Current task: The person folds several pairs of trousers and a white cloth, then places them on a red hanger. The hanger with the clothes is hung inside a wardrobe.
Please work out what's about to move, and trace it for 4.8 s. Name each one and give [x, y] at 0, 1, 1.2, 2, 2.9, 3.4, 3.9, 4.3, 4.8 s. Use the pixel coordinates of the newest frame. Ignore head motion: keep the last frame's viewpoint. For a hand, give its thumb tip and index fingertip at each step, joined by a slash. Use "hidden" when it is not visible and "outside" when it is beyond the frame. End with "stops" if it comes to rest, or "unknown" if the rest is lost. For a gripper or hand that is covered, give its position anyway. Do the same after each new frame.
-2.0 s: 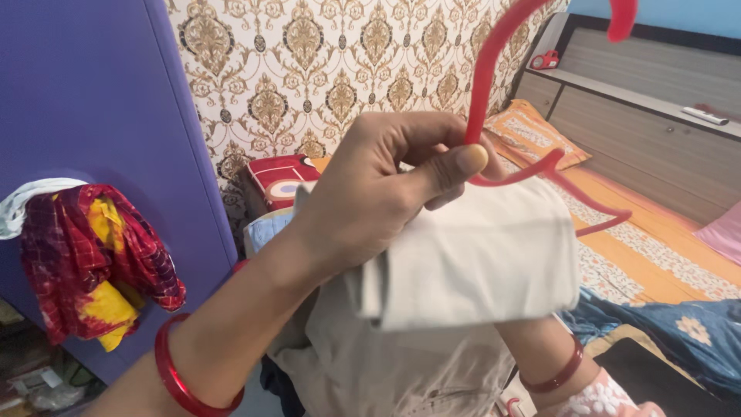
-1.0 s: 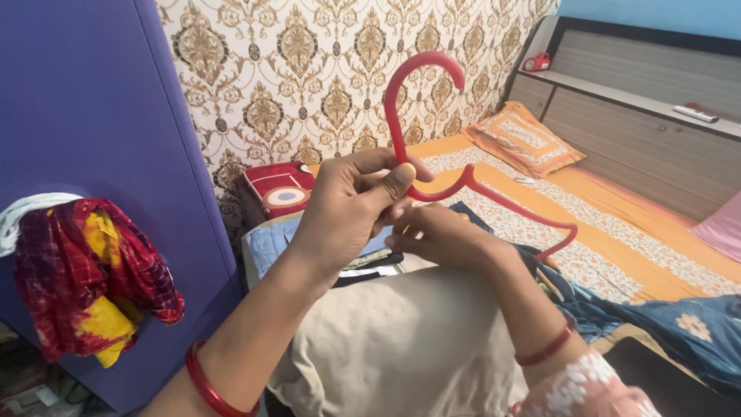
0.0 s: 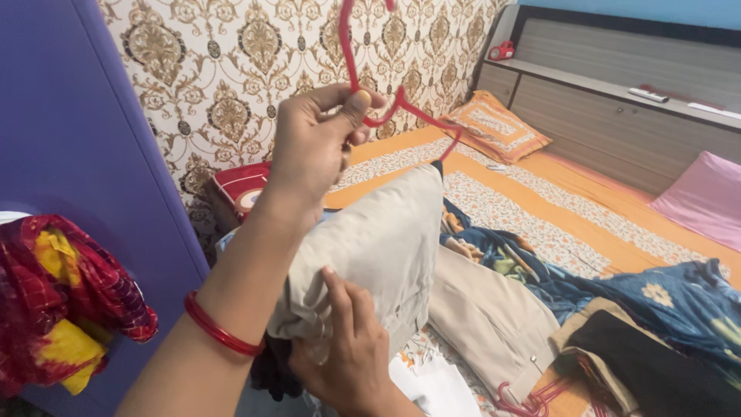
red plastic hanger: [377, 122] [379, 99] [377, 109] [373, 130] [403, 137] [408, 149] [395, 151] [369, 177] [412, 146]
beige trousers: [370, 261] [387, 270] [376, 260] [347, 304] [377, 284] [379, 305] [371, 338] [346, 356] [374, 323]
dark navy trousers: [276, 368] [280, 362] [274, 362] [245, 375] [268, 380] [264, 392] [240, 402] outside [239, 350]
left hand: [367, 94]/[383, 106] [359, 59]/[378, 78] [356, 73]/[373, 92] [350, 96]/[367, 115] [386, 107]/[406, 128] [387, 116]/[406, 135] [369, 111]/[383, 134] [342, 137]/[354, 159] [243, 174]/[257, 166]
right hand: [304, 342]/[331, 271] [285, 314]/[267, 257] [284, 327]/[281, 263] [440, 217]/[433, 211] [493, 145]/[488, 146] [500, 208]/[511, 204] [445, 166]/[453, 153] [399, 173]/[425, 200] [452, 153]/[464, 184]

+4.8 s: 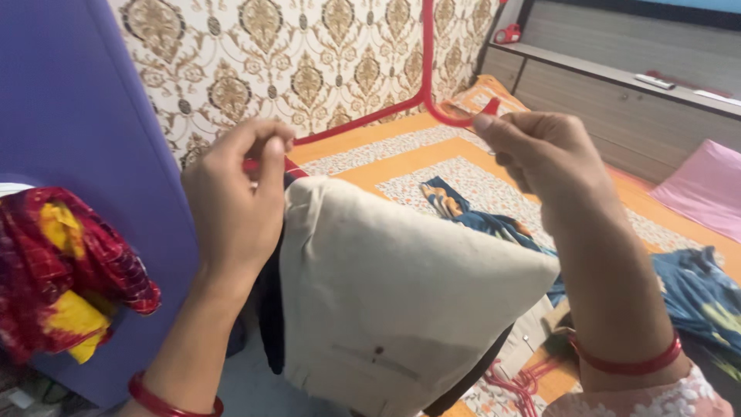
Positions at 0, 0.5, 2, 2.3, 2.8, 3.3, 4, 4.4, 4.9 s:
red plastic hanger: [440, 116] [557, 114] [666, 219] [640, 207] [597, 173] [554, 147] [506, 119] [491, 132] [515, 126]
beige trousers: [399, 290] [484, 249] [557, 307] [546, 301] [536, 298] [551, 332] [543, 343] [533, 339] [537, 335]
dark navy trousers: [271, 313] [507, 353] [566, 408] [559, 405] [558, 409] [538, 415] [538, 415] [534, 414] [523, 409]
white fringed cloth: [496, 342] [496, 342] [446, 354] [458, 296] [461, 281] [474, 235] [454, 265] [436, 295] [457, 287]
left hand: [276, 140]/[289, 132] [344, 295]/[352, 289] [411, 346]/[411, 346] [414, 302]/[420, 308] [409, 237]/[416, 228] [463, 162]/[473, 149] [521, 189]/[508, 147] [521, 215]/[521, 202] [469, 208]/[474, 194]
right hand: [481, 122]/[490, 155] [595, 132]/[596, 155] [701, 243]/[699, 263] [672, 225]/[677, 251] [634, 198]/[637, 215] [597, 168]/[606, 186] [562, 142]/[562, 164] [543, 152]/[544, 172] [562, 147]/[569, 168]

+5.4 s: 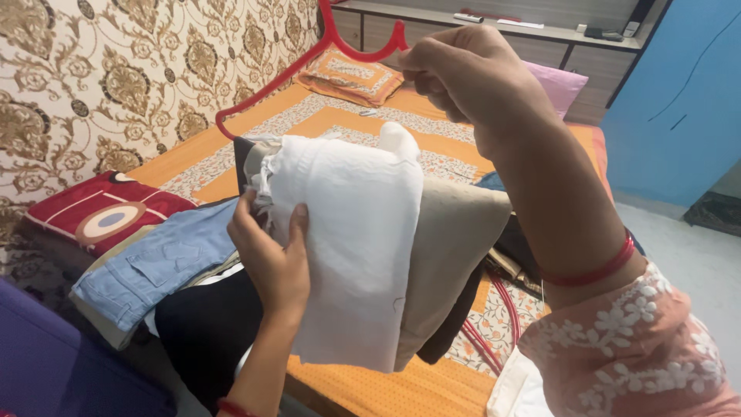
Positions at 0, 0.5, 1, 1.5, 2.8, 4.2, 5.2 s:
red plastic hanger: [353, 54] [356, 64] [340, 76] [337, 84] [270, 137] [296, 136] [296, 109]
beige trousers: [446, 249] [451, 256] [428, 272] [414, 262] [399, 288] [371, 312] [377, 283]
dark navy trousers: [452, 324] [456, 323] [457, 325] [450, 317] [457, 341] [402, 360] [409, 337]
white fringed cloth: [345, 243] [349, 250] [328, 248] [296, 251] [267, 305] [240, 276] [263, 261]
left hand: [306, 208]/[254, 188] [309, 209]/[281, 210] [289, 165]/[292, 166] [234, 179]/[233, 186] [319, 224]/[305, 208] [361, 219]/[356, 193] [320, 312]/[306, 250]
right hand: [407, 57]/[408, 80] [407, 62]/[411, 90] [388, 72]/[395, 101] [383, 80]/[391, 110] [323, 125]/[335, 153] [332, 136]/[334, 161] [339, 111]/[346, 138]

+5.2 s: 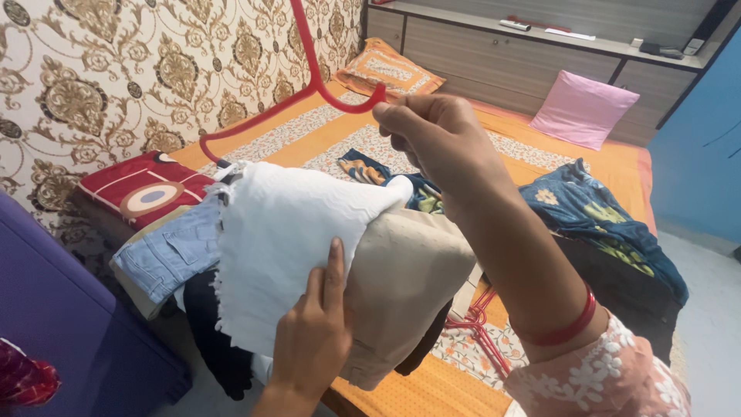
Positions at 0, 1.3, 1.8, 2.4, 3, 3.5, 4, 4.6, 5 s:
red plastic hanger: [338, 104] [295, 137] [263, 205] [222, 297] [230, 286] [236, 271] [262, 170] [341, 33] outside
beige trousers: [399, 284] [381, 305] [393, 319] hidden hidden [351, 363] [381, 313] [423, 262] [422, 245]
dark navy trousers: [426, 342] [422, 343] [442, 348] hidden hidden hidden [421, 347] [445, 326] [441, 315]
white fringed cloth: [289, 249] [266, 272] [285, 326] [221, 295] [227, 250] [187, 362] [263, 329] [282, 234] [287, 200]
left hand: [339, 304]/[332, 243] [375, 215]/[354, 226] [369, 254]/[369, 222] [325, 238]/[311, 216] [332, 172]/[320, 153] [355, 260]/[348, 258] [321, 272]/[306, 236] [369, 264]/[352, 227] [365, 232]/[353, 239]
right hand: [380, 110]/[383, 137] [339, 139]/[339, 163] [316, 206]/[320, 228] [275, 314]/[289, 326] [282, 315]/[286, 329] [291, 275]/[297, 296] [311, 164]/[320, 190] [399, 22]/[403, 64] outside/[427, 32]

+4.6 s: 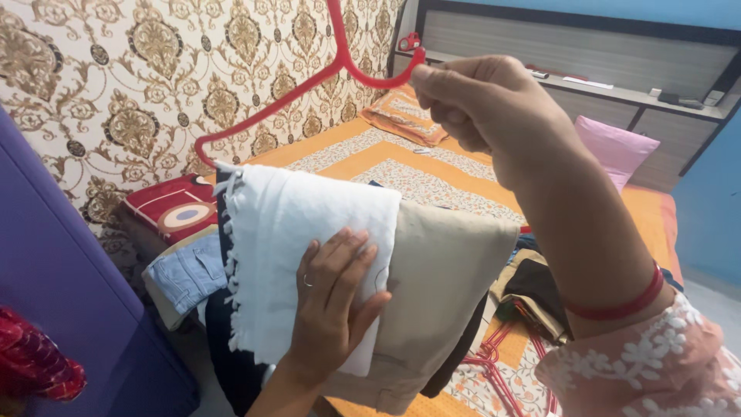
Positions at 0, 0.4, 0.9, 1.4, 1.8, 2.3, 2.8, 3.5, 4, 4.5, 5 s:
red plastic hanger: [370, 81] [393, 53] [401, 46] [413, 53] [370, 82] [313, 77] [212, 99] outside hidden hidden hidden
beige trousers: [438, 290] [437, 273] [461, 277] [459, 275] [439, 292] [433, 287] [379, 304] [247, 397] outside hidden outside
dark navy trousers: [457, 353] [454, 343] [479, 348] [480, 345] [467, 360] [459, 346] [437, 334] [299, 390] outside outside outside
white fringed cloth: [307, 255] [313, 225] [343, 238] [341, 242] [306, 263] [282, 276] [217, 342] outside outside hidden hidden
left hand: [385, 289]/[370, 252] [382, 259]/[371, 264] [319, 256]/[307, 258] [170, 274]/[118, 230] [404, 210]/[404, 186] [385, 262]/[382, 213] [298, 209]/[271, 162] [168, 235]/[168, 217] outside unknown
right hand: [422, 73]/[424, 108] [444, 49]/[447, 81] [471, 44]/[485, 69] [466, 48]/[471, 74] [417, 66]/[425, 111] [369, 59]/[381, 106] [279, 85]/[285, 113] outside outside unknown

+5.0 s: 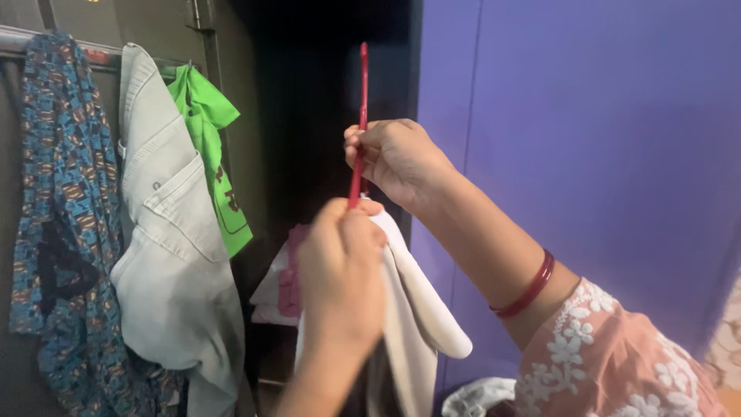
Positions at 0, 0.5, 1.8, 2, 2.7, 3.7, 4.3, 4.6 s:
red plastic hanger: [360, 151] [366, 123] [393, 98] [397, 103] [521, 94] [447, 59] [415, 82] [443, 64]
beige trousers: [399, 336] [365, 298] [315, 286] [328, 296] [418, 249] [377, 176] [375, 169] [397, 146]
dark navy trousers: [376, 382] [322, 308] [534, 286] [538, 275] hidden [477, 262] [452, 227] [462, 216]
white fringed cloth: [411, 284] [406, 249] [444, 275] [452, 279] [580, 297] [423, 209] [406, 197] [422, 173]
left hand: [359, 214]/[378, 218] [353, 152]/[338, 155] [310, 141]/[306, 136] [343, 151]/[338, 111] [493, 285]/[478, 227] [416, 218]/[389, 193] [407, 202]/[379, 189] [436, 180]/[406, 161]
right hand: [358, 136]/[353, 135] [364, 129]/[352, 134] [444, 109]/[466, 138] [462, 116]/[483, 136] [595, 98]/[621, 115] [476, 64]/[472, 67] [434, 90]/[432, 91] [463, 65]/[461, 67]

